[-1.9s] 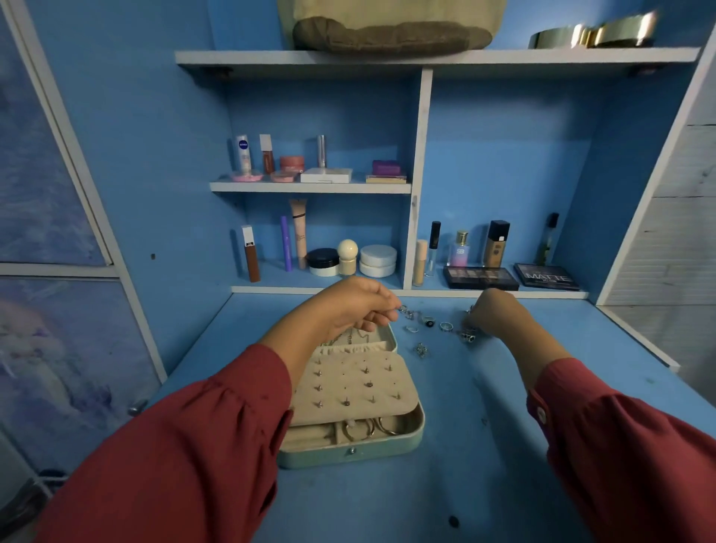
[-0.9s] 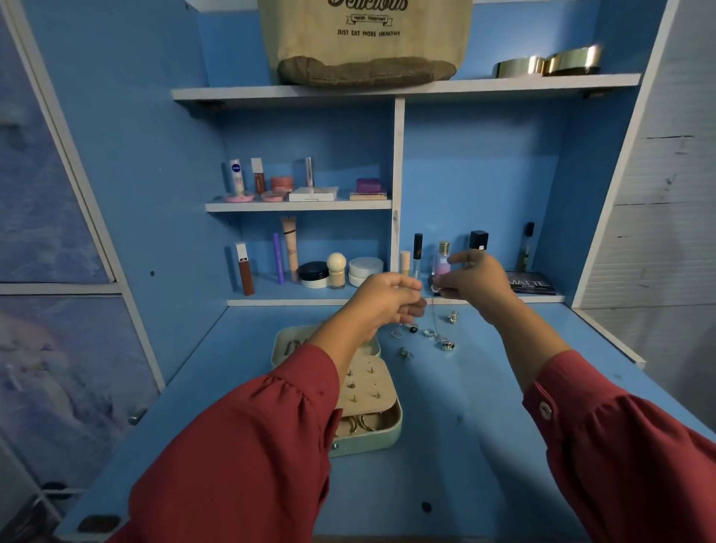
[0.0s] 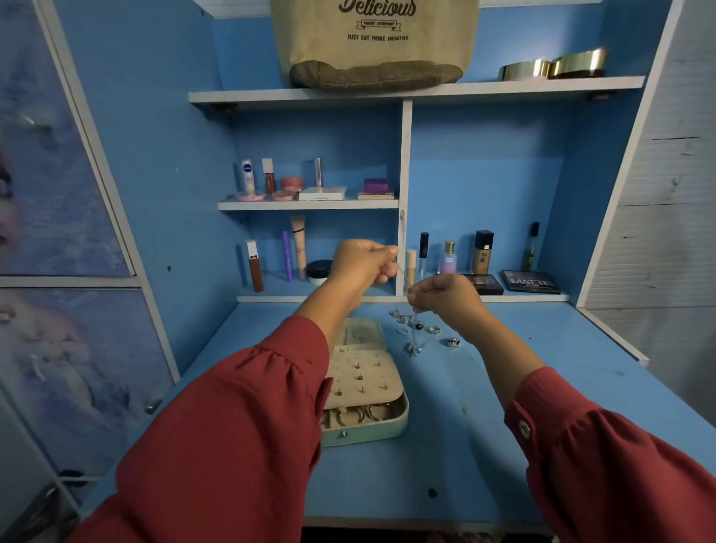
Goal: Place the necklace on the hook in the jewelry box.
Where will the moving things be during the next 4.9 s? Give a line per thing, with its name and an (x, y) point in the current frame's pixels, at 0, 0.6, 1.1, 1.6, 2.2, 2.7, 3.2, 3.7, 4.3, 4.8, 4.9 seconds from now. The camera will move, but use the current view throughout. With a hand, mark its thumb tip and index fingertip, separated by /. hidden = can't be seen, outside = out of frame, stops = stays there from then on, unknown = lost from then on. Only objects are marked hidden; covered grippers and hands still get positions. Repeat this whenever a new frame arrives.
thin silver chain necklace: (408, 293) (366, 269) (361, 278) (387, 297) (380, 286) (376, 295) (371, 296) (363, 308) (363, 325) stops
left hand: (393, 249)/(393, 255) (324, 227)/(330, 234) (301, 233)/(308, 234) (355, 307)/(364, 317) (355, 313)/(364, 323) (357, 332)/(370, 337) (333, 299)/(354, 292) (356, 308)/(354, 301) (342, 312)/(361, 321) (348, 316)/(359, 317) (348, 317)/(357, 319)
right hand: (410, 299)/(411, 298) (408, 313)/(417, 314) (423, 316)/(421, 321) (434, 247)/(423, 250) (405, 223)/(398, 228) (379, 223)/(373, 232) (372, 241)/(366, 248) (378, 298)/(372, 301) (376, 323)/(365, 323) (371, 324)/(369, 325) (371, 323)/(371, 325)

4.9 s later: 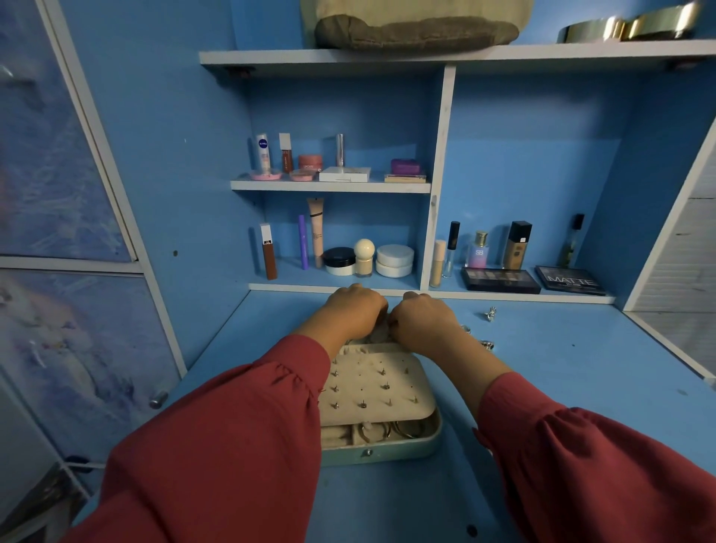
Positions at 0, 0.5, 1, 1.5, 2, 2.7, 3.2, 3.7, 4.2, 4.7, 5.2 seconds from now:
left hand: (370, 313)/(379, 315) (360, 320)/(372, 320) (342, 320)/(371, 326) (343, 322)/(370, 328) (344, 324)/(368, 335) (345, 323)/(369, 333) (365, 321)/(377, 324) (360, 310)/(369, 316) (358, 313)/(369, 319) (366, 320)/(374, 323) (364, 319)/(376, 320)
right hand: (395, 320)/(395, 322) (403, 327)/(390, 328) (392, 339)/(388, 341) (390, 336)/(381, 331) (378, 334)/(384, 340) (380, 333)/(382, 333) (379, 325)/(384, 326) (379, 330)/(381, 329) (396, 305)/(392, 315) (391, 310)/(395, 335) (405, 293)/(397, 320)

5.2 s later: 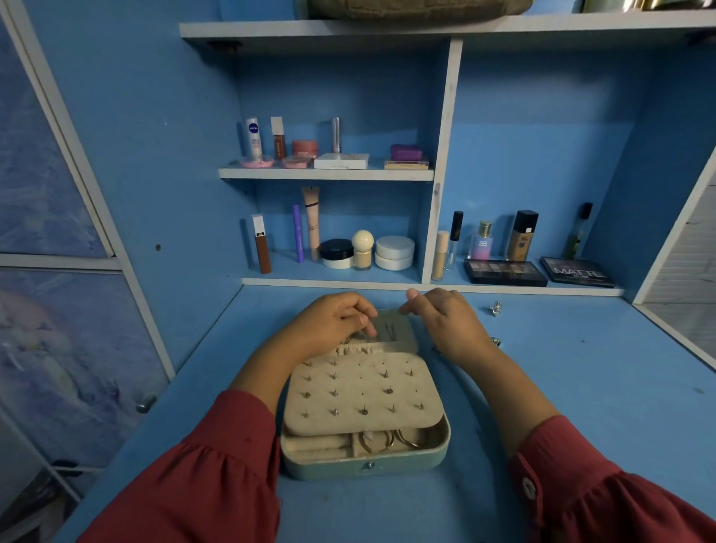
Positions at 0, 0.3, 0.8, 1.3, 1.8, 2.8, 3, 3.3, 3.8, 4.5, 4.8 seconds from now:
thin silver chain necklace: hidden hidden hidden hidden (425, 306) (413, 284) (410, 284) (381, 296) (378, 287) (391, 278) (416, 307)
left hand: (364, 316)/(376, 318) (364, 312)/(374, 312) (369, 329)/(378, 326) (369, 324)/(380, 322) (370, 309)/(381, 307) (362, 300)/(374, 294) (364, 293)/(372, 280) (366, 282)/(372, 271) (348, 270)/(353, 274) (317, 281)/(323, 278) (356, 322)/(366, 315)
right hand: (407, 289)/(398, 317) (393, 316)/(399, 333) (390, 332)/(393, 334) (419, 291)/(415, 295) (441, 293)/(435, 297) (424, 229)/(418, 238) (412, 206)/(404, 215) (371, 238)/(367, 255) (390, 291)/(388, 284) (455, 258)/(449, 264) (443, 252)/(436, 258)

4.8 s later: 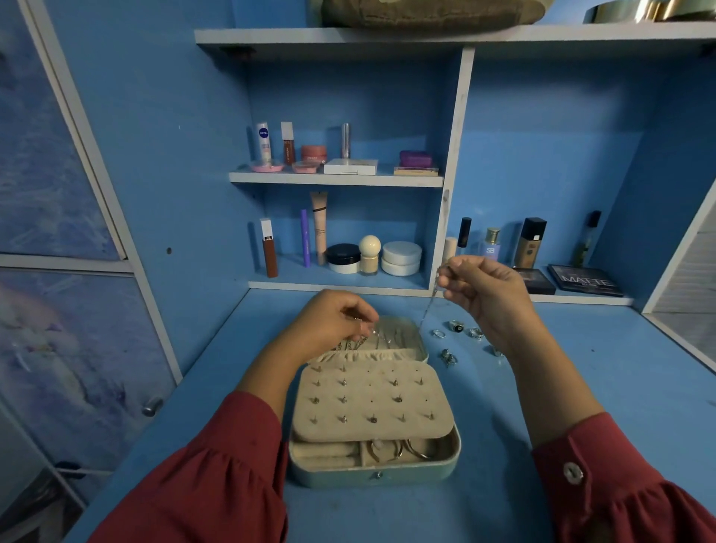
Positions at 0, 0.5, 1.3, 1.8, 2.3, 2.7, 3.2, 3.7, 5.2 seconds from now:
thin silver chain necklace: (425, 313) (379, 316) (379, 316) (382, 319) (385, 320) (384, 324) (380, 331) (380, 332) (381, 339)
left hand: (364, 327)/(374, 321) (374, 337)/(380, 337) (369, 337)/(384, 339) (381, 344)/(393, 331) (379, 313)/(382, 307) (367, 320)/(376, 315) (363, 319)/(378, 321) (364, 316)/(380, 316) (363, 335)/(376, 345)
right hand: (453, 259)/(447, 265) (393, 277)/(390, 278) (391, 278)/(388, 280) (393, 278)/(390, 280) (395, 299)/(400, 295) (408, 316)/(395, 312) (394, 318)/(379, 315) (395, 316)/(377, 313) (383, 345)/(382, 342)

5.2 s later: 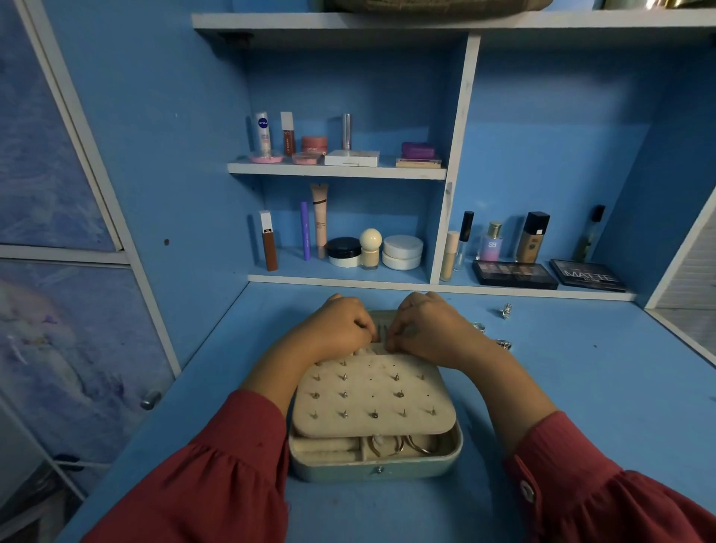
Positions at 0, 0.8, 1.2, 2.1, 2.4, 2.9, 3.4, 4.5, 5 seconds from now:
left hand: (363, 329)/(376, 340) (379, 327)/(387, 313) (365, 321)/(382, 311) (364, 325)/(380, 315) (360, 318)/(375, 312) (360, 332)/(369, 329) (348, 321)/(369, 324) (363, 336)/(355, 351) (369, 330)/(354, 348)
right hand: (384, 339)/(382, 337) (386, 330)/(387, 326) (387, 337)/(386, 341) (385, 337)/(377, 330) (392, 326)/(384, 331) (423, 324)/(421, 317) (403, 318)/(384, 314) (373, 330)/(382, 337) (378, 325)/(394, 337)

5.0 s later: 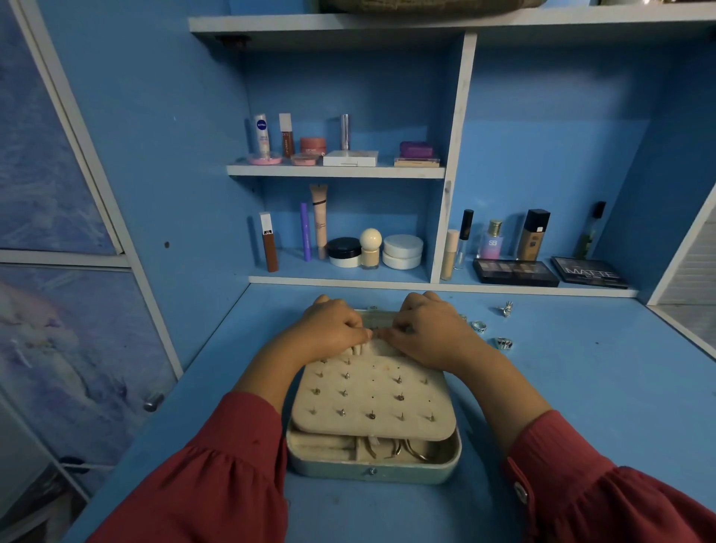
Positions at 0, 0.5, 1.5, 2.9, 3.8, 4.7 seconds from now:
mint green jewelry box: (374, 395) (386, 385) stops
left hand: (369, 330)/(355, 348) (367, 312)/(362, 329) (380, 305)/(388, 308) (399, 331)/(403, 334) (378, 308)/(390, 314) (382, 326)/(365, 345)
right hand: (378, 324)/(395, 337) (408, 321)/(404, 325) (410, 326)/(405, 330) (409, 335)/(407, 332) (407, 330)/(406, 333) (394, 321)/(392, 326)

